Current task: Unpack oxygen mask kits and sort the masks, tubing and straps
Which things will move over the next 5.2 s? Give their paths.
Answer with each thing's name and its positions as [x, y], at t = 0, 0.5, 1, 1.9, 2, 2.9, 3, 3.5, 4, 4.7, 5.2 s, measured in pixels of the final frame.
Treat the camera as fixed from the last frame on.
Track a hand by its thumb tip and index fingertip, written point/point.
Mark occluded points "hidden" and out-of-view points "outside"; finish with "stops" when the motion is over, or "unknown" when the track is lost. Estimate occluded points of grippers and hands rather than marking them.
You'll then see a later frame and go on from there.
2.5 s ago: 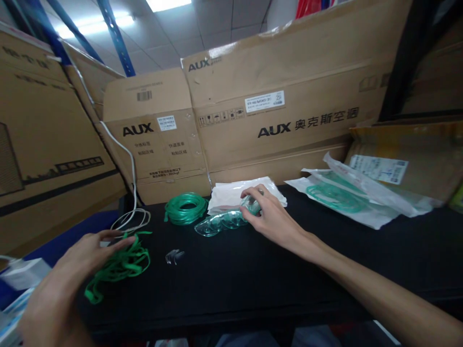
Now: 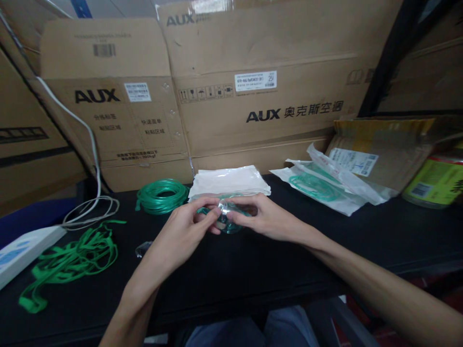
clear green oxygen mask: [228, 217] [232, 210] [232, 208] [234, 211] [234, 212] [235, 213] [234, 212] [236, 211] [241, 215] [246, 216] [242, 215]
small metal nose clip: [224, 208] [228, 200] [228, 196] [229, 202] [229, 202] [230, 202] [230, 200] [232, 197] [236, 201] [230, 214] [226, 216]
left hand: [224, 209]/[225, 207] [224, 202]/[218, 203] [228, 206]/[227, 205] [231, 208]/[230, 211] [231, 207]/[231, 210] [231, 205]/[230, 211] [231, 205]/[229, 209] [232, 205]/[231, 205] [233, 209]/[233, 211] [231, 225]/[239, 200] [226, 224]/[232, 206]
right hand: [226, 216]/[210, 205] [230, 206]/[215, 198] [228, 200]/[216, 203] [230, 207]/[217, 209] [230, 207]/[217, 209] [231, 208]/[227, 222] [230, 205]/[224, 216] [230, 202]/[222, 212] [231, 201]/[224, 215] [232, 206]/[233, 209] [236, 234]/[218, 215]

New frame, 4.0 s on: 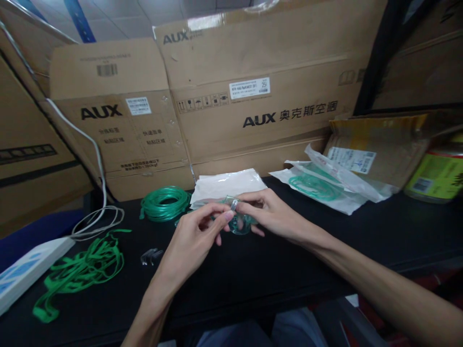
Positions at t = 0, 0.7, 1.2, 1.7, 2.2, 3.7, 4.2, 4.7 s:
clear green oxygen mask: [239, 219] [244, 221] [240, 219] [238, 217] [239, 221] [232, 240] stops
small metal nose clip: [234, 205] [229, 218] [225, 220] [223, 215] [226, 219] [230, 214] stops
left hand: [232, 214]/[233, 215] [231, 229]/[237, 205] [226, 229]/[231, 211] [224, 222]/[227, 207] stops
right hand: [229, 206]/[224, 220] [230, 211]/[232, 214] [235, 238]/[219, 220] [232, 230]/[216, 212] [233, 232]/[220, 221] [235, 198]/[227, 219] [235, 192]/[231, 224] [230, 218]/[227, 227]

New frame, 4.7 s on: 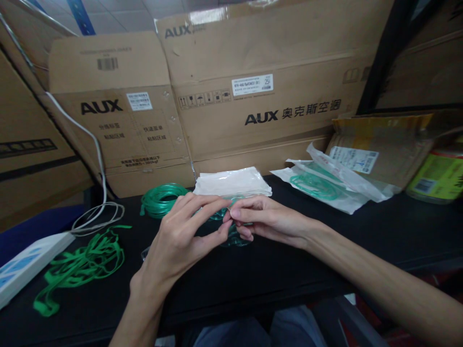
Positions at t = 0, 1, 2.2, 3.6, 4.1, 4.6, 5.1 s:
clear green oxygen mask: [235, 237] [235, 237] [235, 237] [236, 224] [247, 189] [250, 204] [245, 209]
small metal nose clip: [231, 213] [228, 213] [154, 255] hidden hidden hidden hidden
left hand: [225, 221]/[231, 205] [226, 220]/[229, 207] [163, 261]/[165, 243] [220, 188]/[226, 189] [233, 206]/[234, 199] [229, 209]/[232, 201] [228, 210]/[231, 202]
right hand: [232, 215]/[228, 225] [230, 209]/[228, 222] [224, 208]/[223, 223] [242, 232]/[232, 212] [249, 197]/[243, 185] [249, 209]/[243, 196] [245, 214]/[230, 197]

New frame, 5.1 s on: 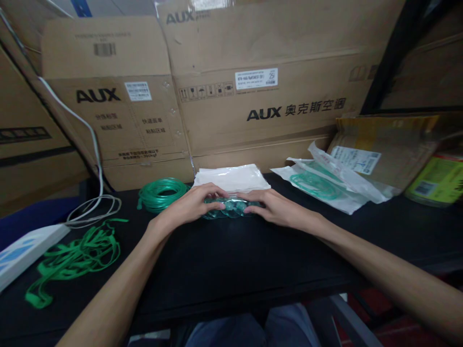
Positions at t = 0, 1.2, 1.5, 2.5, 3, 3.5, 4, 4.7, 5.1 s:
white and clear plastic pouch: [347, 175] [347, 175] [342, 170] [209, 145] [216, 158] [216, 153] [218, 153] [229, 153] [235, 163]
coil of green tubing: hidden hidden hidden [222, 151] [222, 158] [225, 153] [229, 155] [242, 158] [249, 163]
oxygen mask with green strap: hidden hidden hidden hidden [201, 153] [199, 149] [202, 151] [215, 152] [221, 163]
left hand: [227, 207]/[230, 199] [226, 193]/[227, 191] [227, 194]/[230, 197] [225, 151]/[234, 155] [204, 156]/[206, 156] [198, 155]/[207, 153] [203, 157]/[212, 153] [221, 162]/[224, 156] [200, 164]/[207, 162]
right hand: [244, 211]/[229, 193] [303, 148]/[304, 152] [334, 163]/[348, 169] [231, 169]/[229, 172] [264, 147]/[264, 154] [257, 152]/[261, 150] [256, 151]/[260, 161] [248, 162]/[248, 164] [260, 156]/[260, 160]

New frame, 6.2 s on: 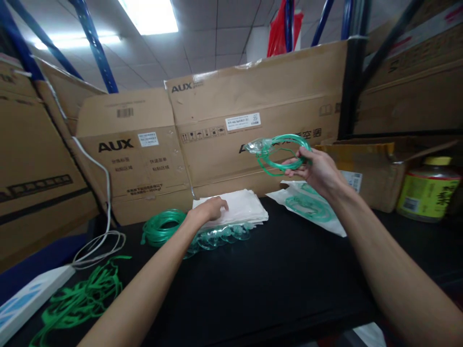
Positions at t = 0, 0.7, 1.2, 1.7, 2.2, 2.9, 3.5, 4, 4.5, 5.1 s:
coil of green tubing: [287, 152] [268, 255] [248, 280] [252, 291] [252, 295] [265, 289] [265, 292] [263, 301] [262, 303] [257, 286]
oxygen mask with green strap: [255, 147] [230, 270] [205, 273] [213, 273] [215, 274] [196, 270] [187, 263] stops
left hand: [229, 204]/[228, 203] [243, 196]/[236, 188] [221, 265]/[216, 259] [228, 280]/[226, 271] [227, 273]/[229, 275] [214, 269]/[213, 255] [254, 258]/[251, 257] [252, 264]/[251, 253] [243, 265]/[246, 262] [254, 245]/[252, 252]
right hand: [297, 149]/[298, 155] [275, 235]/[282, 250] [253, 254]/[253, 251] [232, 275]/[233, 275] [235, 273]/[237, 280] [261, 252]/[258, 244] [266, 249]/[263, 248] [264, 267]/[260, 258] [261, 265]/[258, 259] [261, 251]/[246, 242]

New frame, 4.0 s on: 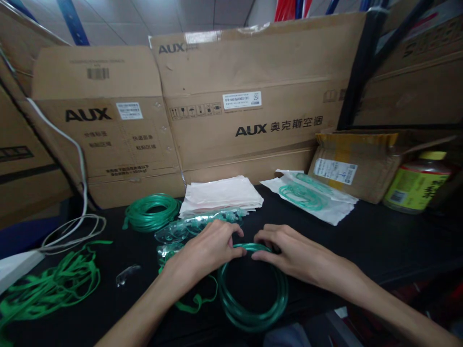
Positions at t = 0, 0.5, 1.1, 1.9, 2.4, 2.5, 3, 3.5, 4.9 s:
coil of green tubing: [253, 286] [253, 289] [249, 273] [155, 193] [154, 202] stops
oxygen mask with green strap: [169, 255] [169, 255] [169, 255] [169, 255] [169, 255] [169, 255] [178, 255] [204, 265] [229, 219]
left hand: [244, 251]/[243, 240] [235, 252]/[237, 248] [249, 233]/[245, 239] [145, 179]/[141, 187] unknown
right hand: [256, 254]/[252, 244] [254, 252]/[250, 246] [255, 238]/[239, 229] [270, 214]/[258, 202] [270, 216]/[256, 206] [270, 216]/[255, 206] [258, 231]/[244, 232] [225, 244]/[219, 253] [228, 229]/[226, 206]

